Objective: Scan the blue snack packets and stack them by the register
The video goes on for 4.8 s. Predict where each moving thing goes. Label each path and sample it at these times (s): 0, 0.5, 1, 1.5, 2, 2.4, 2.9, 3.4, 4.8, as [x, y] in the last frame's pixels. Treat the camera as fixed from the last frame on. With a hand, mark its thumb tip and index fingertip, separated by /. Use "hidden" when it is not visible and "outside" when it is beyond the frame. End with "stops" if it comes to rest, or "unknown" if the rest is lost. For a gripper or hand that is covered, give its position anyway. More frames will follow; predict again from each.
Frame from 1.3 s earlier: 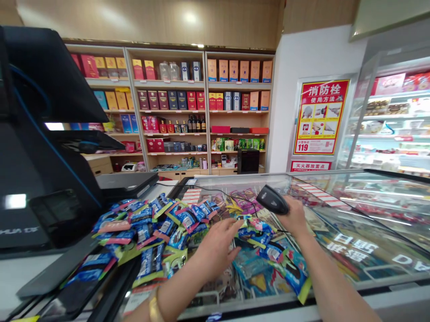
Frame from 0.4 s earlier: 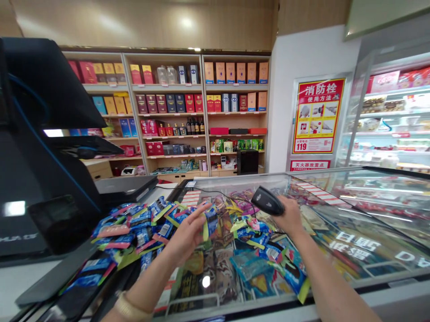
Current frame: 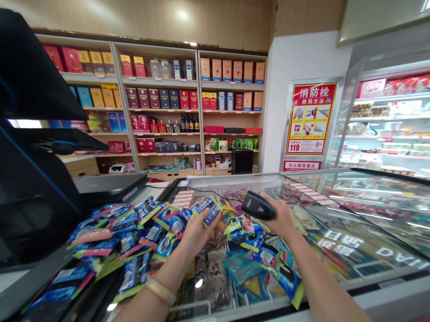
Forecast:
black handheld barcode scanner: [259, 206] [251, 214] [263, 203] [263, 203] [262, 204] [257, 210] [251, 217] [255, 211] [260, 206]
blue snack packet: [209, 211] [210, 213] [230, 226] [225, 236] stops
blue snack packet: hidden hidden [198, 212] [196, 212] [194, 212] [206, 212] [212, 219] [219, 219] [232, 222]
left hand: [209, 209]/[207, 201] [206, 210]/[208, 207] [231, 228]/[231, 213] [209, 219]/[205, 201] [204, 215]/[199, 200] [209, 222]/[208, 199] [211, 228]/[216, 203] [221, 229]/[218, 205] [215, 200]/[204, 201]
right hand: [259, 214]/[258, 205] [254, 220]/[251, 216] [263, 210]/[262, 204] [265, 210]/[263, 203] [262, 211]/[262, 205] [256, 218]/[254, 207] [258, 222]/[252, 218] [258, 218]/[255, 210] [261, 214]/[259, 206]

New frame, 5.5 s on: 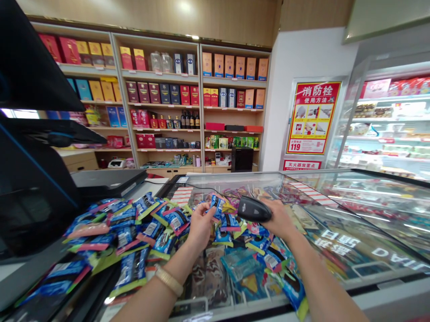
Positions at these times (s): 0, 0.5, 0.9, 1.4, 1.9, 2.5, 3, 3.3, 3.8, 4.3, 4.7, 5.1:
black handheld barcode scanner: [254, 210] [255, 208] [262, 201] [264, 199] [264, 199] [254, 212] [254, 210] [264, 201] [262, 202] [260, 205] stops
blue snack packet: [216, 206] [218, 205] [243, 212] [234, 210] [234, 210] [234, 210] [234, 210] hidden hidden hidden hidden hidden
blue snack packet: hidden hidden [203, 208] [205, 205] [214, 202] [217, 208] [218, 208] [234, 219] [234, 227] stops
blue snack packet: hidden hidden hidden hidden hidden hidden hidden [177, 220] [183, 220] [189, 220] [194, 220] [194, 219]
left hand: [218, 207]/[209, 211] [219, 209]/[212, 213] [241, 232]/[245, 217] [208, 210]/[201, 203] [212, 210]/[211, 196] [213, 220]/[216, 204] [217, 220]/[217, 204] [237, 229]/[230, 209] [211, 217]/[210, 201] [184, 227]/[189, 210] [196, 228]/[200, 211] [196, 228]/[195, 207]
right hand: [257, 216]/[252, 207] [256, 216]/[254, 205] [265, 209]/[264, 204] [268, 208]/[265, 201] [266, 207]/[265, 202] [258, 217]/[254, 212] [258, 217]/[254, 209] [266, 209]/[264, 203] [265, 210]/[264, 204] [259, 212]/[259, 201] stops

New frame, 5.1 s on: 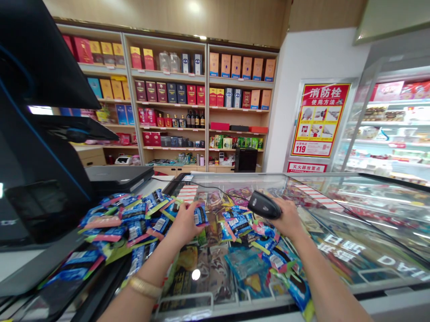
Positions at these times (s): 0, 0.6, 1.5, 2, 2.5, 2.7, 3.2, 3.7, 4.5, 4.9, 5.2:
black handheld barcode scanner: [264, 206] [264, 206] [248, 222] [269, 202] [266, 203] [266, 205] [264, 207] [262, 210] [258, 214] [270, 202] [268, 204]
blue snack packet: [200, 216] [202, 215] [215, 213] [241, 236] [246, 253] stops
blue snack packet: hidden hidden hidden [191, 214] hidden hidden hidden [199, 202] [211, 209] [240, 220] [254, 235]
left hand: [201, 225]/[201, 204] [202, 226]/[205, 208] [209, 223]/[218, 204] [235, 248]/[244, 225] [211, 220]/[214, 205] [194, 213]/[195, 205] [192, 213]/[195, 204] [197, 198]/[198, 194] [210, 203]/[213, 202] [242, 230]/[239, 211] [222, 225]/[227, 209]
right hand: [264, 213]/[264, 202] [264, 213]/[263, 203] [255, 227]/[250, 219] [269, 210]/[268, 204] [268, 211]/[266, 204] [266, 212]/[264, 202] [262, 215]/[264, 205] [264, 216]/[260, 206] [260, 220]/[257, 211] [271, 210]/[270, 202] [270, 211]/[269, 207]

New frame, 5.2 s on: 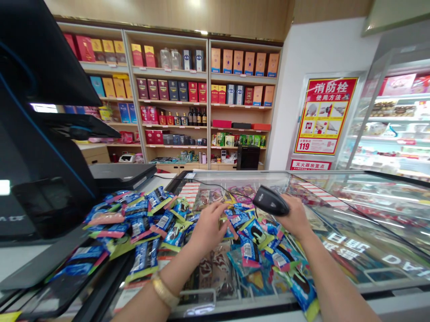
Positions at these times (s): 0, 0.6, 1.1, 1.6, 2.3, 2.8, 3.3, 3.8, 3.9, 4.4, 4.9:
black handheld barcode scanner: [271, 201] [268, 203] [265, 207] [261, 212] [255, 217] [262, 208] [267, 204] [267, 204] [266, 205] [267, 205] [260, 212]
blue snack packet: [201, 218] [209, 214] [209, 209] [211, 209] [212, 209] [218, 215] [226, 222] [220, 223] stops
blue snack packet: hidden hidden hidden hidden hidden [186, 216] [186, 216] [193, 211] [195, 209] [202, 203] [207, 205]
left hand: [224, 223]/[229, 206] [207, 223]/[211, 209] [212, 217]/[211, 202] [214, 204]/[214, 208] [214, 215]/[214, 201] [222, 219]/[221, 206] [226, 227]/[223, 220] [195, 223]/[192, 207] [195, 223]/[194, 210] [198, 198]/[204, 192] [207, 201]/[207, 198]
right hand: [273, 209]/[272, 204] [270, 210]/[269, 205] [266, 214]/[264, 207] [263, 220]/[258, 207] [260, 222]/[256, 218] [265, 215]/[261, 205] [270, 212]/[266, 203] [270, 212]/[265, 200] [269, 212]/[265, 201] [267, 212]/[265, 202] [262, 218]/[258, 208]

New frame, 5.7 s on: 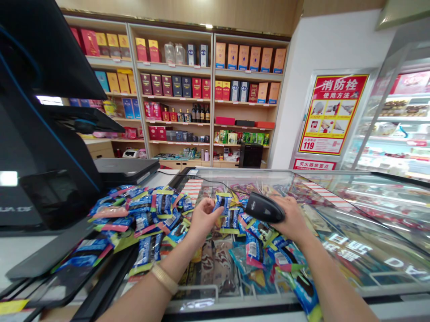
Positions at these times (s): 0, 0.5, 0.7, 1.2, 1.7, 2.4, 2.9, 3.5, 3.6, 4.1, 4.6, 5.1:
black handheld barcode scanner: [264, 208] [272, 203] [272, 202] [271, 203] [270, 204] [265, 209] [253, 224] [266, 209] [269, 207] [268, 206] [267, 207] [266, 209]
blue snack packet: [223, 204] [245, 214] [240, 219] [240, 219] [240, 219] [240, 219] hidden hidden hidden hidden hidden hidden
blue snack packet: [163, 203] [163, 203] [169, 204] [182, 206] [194, 208] [210, 205] [213, 211] [230, 205] [239, 216] stops
blue snack packet: hidden hidden hidden hidden hidden hidden hidden [179, 233] [179, 233] [193, 228] [205, 223] [209, 209]
left hand: [224, 209]/[214, 210] [232, 226]/[240, 220] [196, 196]/[193, 181] [174, 192]/[169, 183] [194, 190]/[198, 200] [216, 214]/[215, 194] [216, 222]/[215, 199] [224, 224]/[227, 198] [226, 230]/[233, 204] [190, 240]/[193, 213] [202, 228]/[204, 228] [206, 196]/[210, 193]
right hand: [267, 216]/[263, 206] [272, 210]/[270, 202] [272, 210]/[271, 204] [271, 210]/[271, 205] [270, 211]/[268, 200] [268, 215]/[264, 204] [264, 226]/[255, 220] [269, 215]/[264, 205] [270, 214]/[267, 202] [269, 214]/[268, 204] [270, 214]/[265, 203] [269, 214]/[264, 205]

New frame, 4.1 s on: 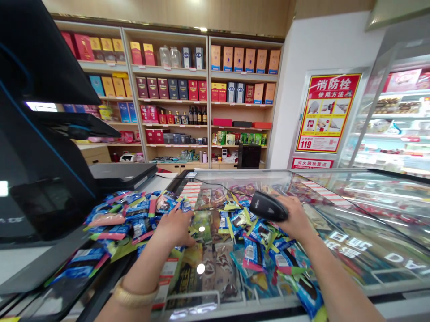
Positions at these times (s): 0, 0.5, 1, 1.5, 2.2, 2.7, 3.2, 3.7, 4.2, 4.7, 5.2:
black handheld barcode scanner: [269, 207] [268, 208] [266, 210] [261, 216] [271, 205] [269, 206] [268, 207] [267, 209] [259, 218] [260, 216] [270, 206]
blue snack packet: [193, 232] [205, 227] [209, 212] [212, 214] [229, 237] [233, 250] stops
blue snack packet: hidden hidden hidden hidden [171, 230] [187, 226] [203, 222] [204, 207] [209, 205] [212, 207] [238, 224]
left hand: [191, 244]/[193, 216] [202, 232]/[205, 231] [206, 199]/[209, 196] [207, 201]/[212, 197] [230, 217]/[234, 218] [197, 217]/[193, 208] [201, 235]/[204, 215] [211, 215]/[209, 198] [213, 213]/[211, 193] [217, 214]/[213, 194] [239, 231]/[240, 220]
right hand: [270, 215]/[268, 205] [271, 215]/[265, 204] [269, 215]/[264, 206] [266, 222]/[262, 214] [272, 214]/[270, 204] [270, 214]/[268, 202] [270, 215]/[267, 204] [270, 216]/[265, 205] [266, 222]/[258, 216] [266, 222]/[259, 213] [271, 214]/[268, 200]

